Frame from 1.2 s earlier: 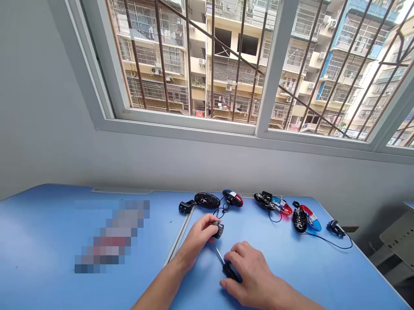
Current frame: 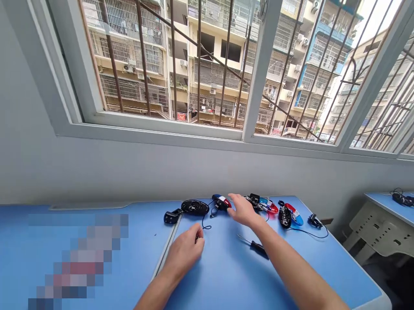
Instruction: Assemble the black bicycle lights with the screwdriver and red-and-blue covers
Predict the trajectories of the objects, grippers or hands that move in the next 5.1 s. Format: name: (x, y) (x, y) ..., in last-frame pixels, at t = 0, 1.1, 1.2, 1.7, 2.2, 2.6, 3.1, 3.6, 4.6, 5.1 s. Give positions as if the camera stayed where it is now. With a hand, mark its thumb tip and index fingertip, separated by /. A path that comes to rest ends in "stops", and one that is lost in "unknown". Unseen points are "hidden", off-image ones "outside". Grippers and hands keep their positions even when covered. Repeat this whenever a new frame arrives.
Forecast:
black bicycle light with red-and-blue cover: (221, 202) (231, 230) (229, 233) (220, 240) (228, 250) (229, 248) (230, 249) (231, 250) (228, 251) (227, 251)
left hand: (195, 243)/(198, 243) (225, 242)/(227, 243) (227, 243)/(228, 238) (223, 255)/(221, 235) (219, 265)/(231, 243) (229, 246)/(229, 246) (227, 242)/(230, 241) (230, 243)/(232, 240) (227, 237)/(227, 241) (227, 241)/(228, 239)
right hand: (229, 211)/(226, 198) (234, 234)/(237, 222) (231, 240)/(236, 224) (227, 274)/(228, 235) (256, 250)/(249, 240) (260, 252)/(254, 246) (261, 253)/(254, 247) (260, 253)/(254, 247) (263, 254)/(260, 251) (263, 254)/(260, 252)

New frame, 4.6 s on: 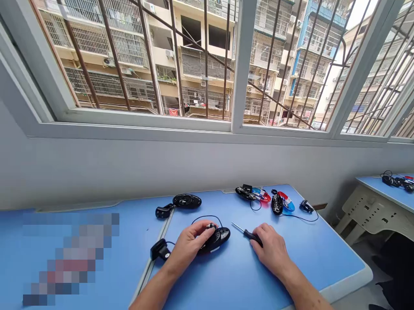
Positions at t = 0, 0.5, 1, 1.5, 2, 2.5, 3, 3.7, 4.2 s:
black-handled screwdriver: (250, 235) (248, 236) (247, 236) (246, 238) (246, 238) (244, 239) (254, 223) (240, 214) (239, 219)
black bicycle light with red-and-blue cover: (216, 239) (216, 240) (215, 237) (205, 228) (212, 235) (210, 236) (212, 235) (217, 232) (218, 234)
left hand: (216, 227)/(218, 230) (217, 231)/(219, 228) (215, 248)/(219, 222) (204, 238)/(206, 218) (208, 245)/(215, 226) (212, 228)/(213, 227) (214, 226)/(216, 228) (217, 222)/(220, 218) (217, 224)/(221, 226)
right hand: (256, 240)/(252, 238) (255, 241)/(252, 239) (253, 241)/(248, 238) (306, 215)/(304, 212) (270, 236)/(266, 233) (252, 246)/(252, 240) (258, 227)/(259, 229) (247, 213)/(244, 213) (246, 217)/(244, 218)

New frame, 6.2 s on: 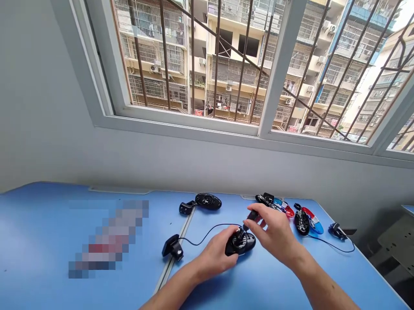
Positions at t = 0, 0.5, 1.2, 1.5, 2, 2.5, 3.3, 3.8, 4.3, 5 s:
black-handled screwdriver: (251, 218) (252, 221) (250, 222) (252, 219) (246, 218) (245, 220) (245, 222) (245, 223) (244, 224) (246, 228)
black bicycle light with red-and-blue cover: (241, 244) (244, 244) (243, 245) (243, 246) (241, 245) (240, 247) (241, 248) (241, 249) (242, 252) (244, 253)
left hand: (232, 257)/(242, 241) (242, 250)/(245, 245) (241, 254)/(246, 245) (242, 253)/(246, 242) (245, 243)/(245, 244) (244, 242)/(244, 245) (242, 247)/(238, 249) (245, 246)/(246, 247) (248, 249)/(247, 253) (247, 252)/(250, 252)
right hand: (248, 218)/(246, 212) (250, 222)/(247, 212) (250, 223)/(244, 211) (251, 218)/(247, 210) (245, 216)/(241, 206) (244, 221)/(238, 214) (245, 223)/(240, 220) stops

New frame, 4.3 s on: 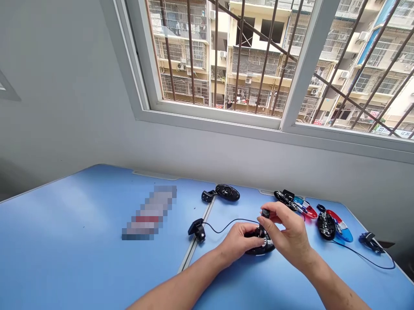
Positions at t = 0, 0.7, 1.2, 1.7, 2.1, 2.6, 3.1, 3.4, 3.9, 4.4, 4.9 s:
right hand: (264, 216)/(261, 212) (266, 219)/(258, 212) (263, 216)/(260, 208) (266, 221)/(259, 211) (266, 217)/(261, 211) (265, 221)/(261, 213) (268, 225)/(258, 218) (268, 220)/(263, 217) (266, 222)/(260, 215) (272, 226)/(259, 219) (270, 221)/(263, 217)

